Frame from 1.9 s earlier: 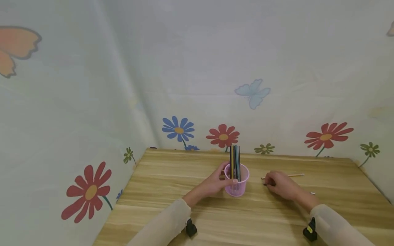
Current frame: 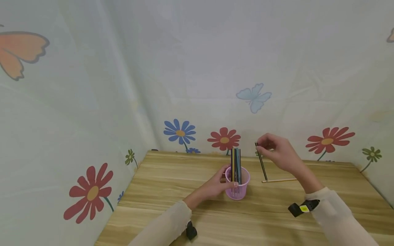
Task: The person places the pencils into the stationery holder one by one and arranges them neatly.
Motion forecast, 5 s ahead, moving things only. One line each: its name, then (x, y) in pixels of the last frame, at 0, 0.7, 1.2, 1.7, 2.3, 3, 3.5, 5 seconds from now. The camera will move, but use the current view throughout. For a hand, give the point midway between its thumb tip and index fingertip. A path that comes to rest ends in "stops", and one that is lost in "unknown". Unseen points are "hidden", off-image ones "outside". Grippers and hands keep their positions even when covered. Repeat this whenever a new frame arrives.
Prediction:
black pencil: (262, 162) (251, 155) (242, 166) (243, 166) (242, 169) stops
yellow pencil: (283, 180) (283, 180) (283, 180) (283, 180) (283, 180) (283, 180) (283, 180) (283, 191)
right hand: (251, 146) (252, 138) (239, 148) (239, 149) (239, 153) (254, 167) (259, 178) (260, 183)

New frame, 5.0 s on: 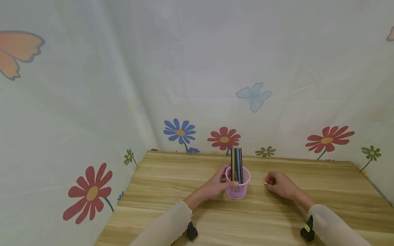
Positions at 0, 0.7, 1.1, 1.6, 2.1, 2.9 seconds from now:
yellow pencil: (284, 191) (279, 188) (260, 176) (256, 159) (243, 159) (238, 168)
right hand: (260, 183) (253, 170) (247, 159) (248, 140) (241, 138) (233, 151)

